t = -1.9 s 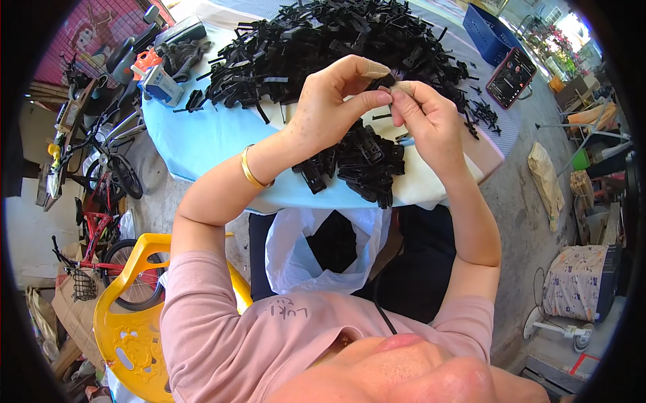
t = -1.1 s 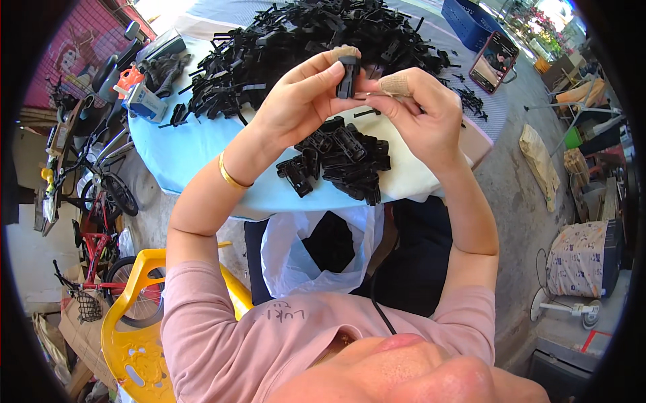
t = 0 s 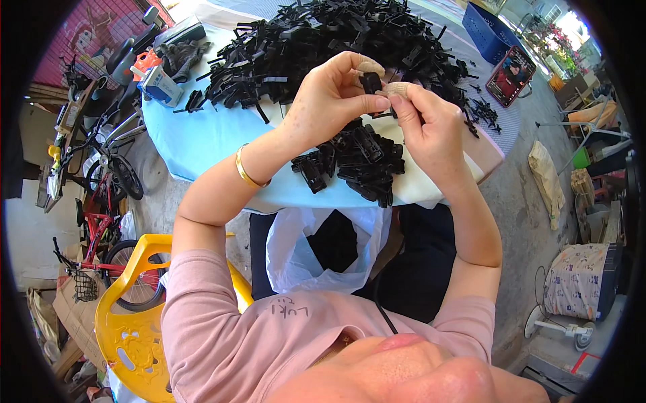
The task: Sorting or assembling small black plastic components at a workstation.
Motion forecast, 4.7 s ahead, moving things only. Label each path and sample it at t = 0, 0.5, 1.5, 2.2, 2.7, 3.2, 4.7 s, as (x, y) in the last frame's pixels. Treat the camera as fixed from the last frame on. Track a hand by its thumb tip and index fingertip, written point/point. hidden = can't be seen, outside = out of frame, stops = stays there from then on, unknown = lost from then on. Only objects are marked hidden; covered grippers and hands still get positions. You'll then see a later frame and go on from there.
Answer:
small blue-handled trimming tool: (420, 118) (413, 146) hidden (410, 137) (404, 141) (407, 135) (411, 143)
black plastic component: (370, 83) (380, 90) (366, 133) hidden hidden hidden hidden
black plastic component: hidden hidden hidden (366, 79) (367, 89) (369, 93) (382, 89)
left hand: (387, 102)/(381, 78) (389, 108)/(392, 82) (375, 157)/(388, 131) (381, 95)/(375, 62) (384, 108)/(374, 84) (380, 111)/(375, 56) (386, 106)/(383, 86)
right hand: (395, 93)/(391, 84) (402, 100)/(389, 100) (393, 117)/(391, 109) (399, 88)/(385, 81) (385, 99)/(374, 98) (384, 111)/(391, 95) (398, 96)/(392, 103)

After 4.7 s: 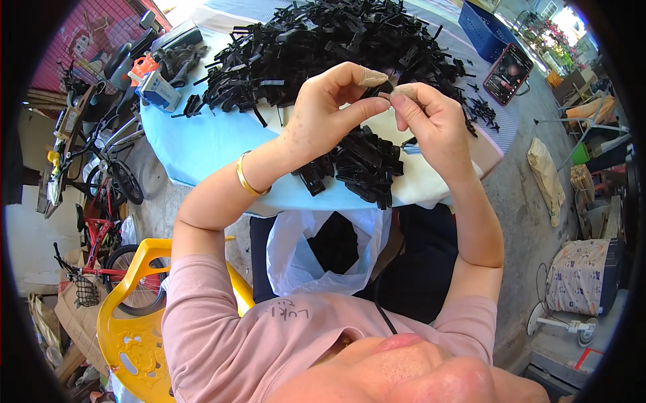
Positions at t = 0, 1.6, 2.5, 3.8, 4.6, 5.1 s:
small blue-handled trimming tool: (410, 143) (407, 150) (400, 144) (406, 141) (421, 125) (428, 118)
black plastic component: hidden (378, 88) (369, 87) (380, 85) (363, 131) hidden
black plastic component: hidden hidden hidden hidden (446, 98) (409, 73)
left hand: (384, 107)/(380, 87) (384, 114)/(385, 54) (382, 103)/(378, 72) (380, 104)/(382, 77) (376, 157)/(384, 136) (385, 115)/(384, 49)
right hand: (396, 97)/(390, 103) (382, 113)/(387, 99) (391, 94)/(378, 92) (398, 94)/(392, 96) (459, 105)/(458, 90) (413, 77)/(413, 66)

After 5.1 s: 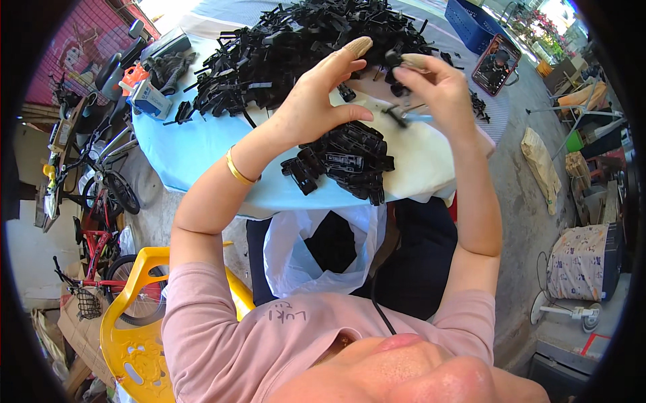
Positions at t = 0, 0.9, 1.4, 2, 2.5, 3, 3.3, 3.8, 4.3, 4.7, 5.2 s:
small blue-handled trimming tool: (416, 112) (392, 128) (393, 135) (394, 138) (419, 124) (409, 125) (396, 142) (392, 149) (402, 112) (408, 89) (403, 114)
black plastic component: (395, 69) (352, 71) (355, 77) (352, 75) (393, 97) (361, 80) (364, 80) (355, 95) (365, 127) hidden hidden
left hand: (373, 111)/(369, 46) (361, 87)/(363, 57) (364, 95)/(364, 67) (368, 95)/(357, 64) (353, 133)/(375, 59) (364, 97)/(359, 87) (373, 104)/(368, 72) (365, 103)/(358, 84) (365, 140)/(371, 121) (363, 91)/(367, 75) (353, 92)/(377, 92)
right hand: (399, 72)/(399, 61) (374, 80)/(364, 76) (372, 88)/(363, 86) (373, 81)/(366, 78) (410, 92)/(403, 74) (394, 81)/(386, 73) (381, 90)/(377, 93) (376, 93)/(371, 102) (393, 132)/(396, 118) (401, 96)/(401, 80) (372, 133)/(370, 124)

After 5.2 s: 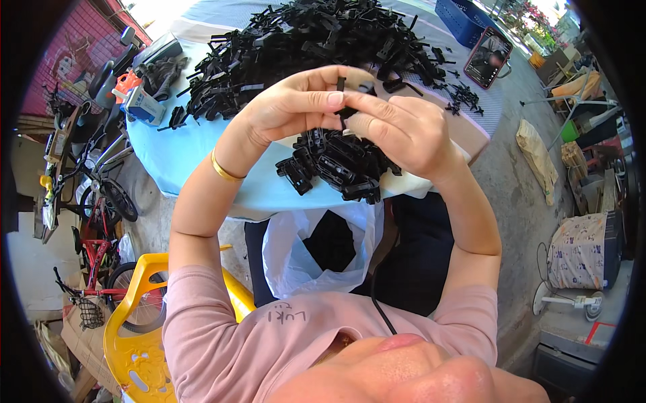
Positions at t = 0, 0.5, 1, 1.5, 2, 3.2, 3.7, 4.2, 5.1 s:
small blue-handled trimming tool: (395, 110) (389, 139) (383, 139) (392, 125) (393, 131) (433, 120) (437, 122) (388, 132) (384, 123)
black plastic component: (343, 103) (349, 80) (341, 87) (363, 98) (361, 96) (356, 104) hidden hidden hidden
black plastic component: hidden hidden hidden hidden hidden (393, 84) (384, 63) (349, 78) (345, 82)
left hand: (344, 90)/(369, 90) (363, 95)/(360, 64) (357, 99)/(346, 72) (355, 129)/(364, 50) (362, 111)/(350, 97) (365, 117)/(365, 94) (357, 110)/(370, 59) (362, 105)/(358, 54) (355, 93)/(342, 53)
right hand: (365, 131)/(362, 122) (368, 85)/(358, 86) (363, 90)/(352, 90) (373, 94)/(372, 77) (372, 103)/(362, 81) (407, 89)/(406, 83) (403, 83)/(405, 82) (367, 85)/(361, 93) (363, 89)/(362, 76)

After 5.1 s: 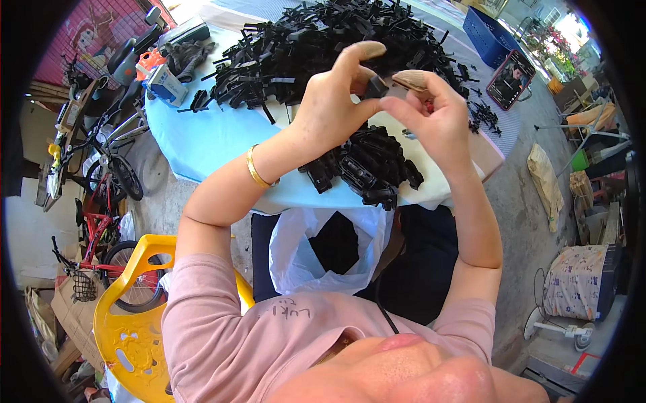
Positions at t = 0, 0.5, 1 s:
small blue-handled trimming tool: (410, 132) (422, 140) (418, 135)
black plastic component: (376, 88) (398, 107) (382, 82)
left hand: (384, 100)/(376, 59) (370, 119)/(403, 80) (384, 97)/(379, 89)
right hand: (394, 97)/(394, 84) (417, 102)/(408, 82) (411, 90)/(403, 86)

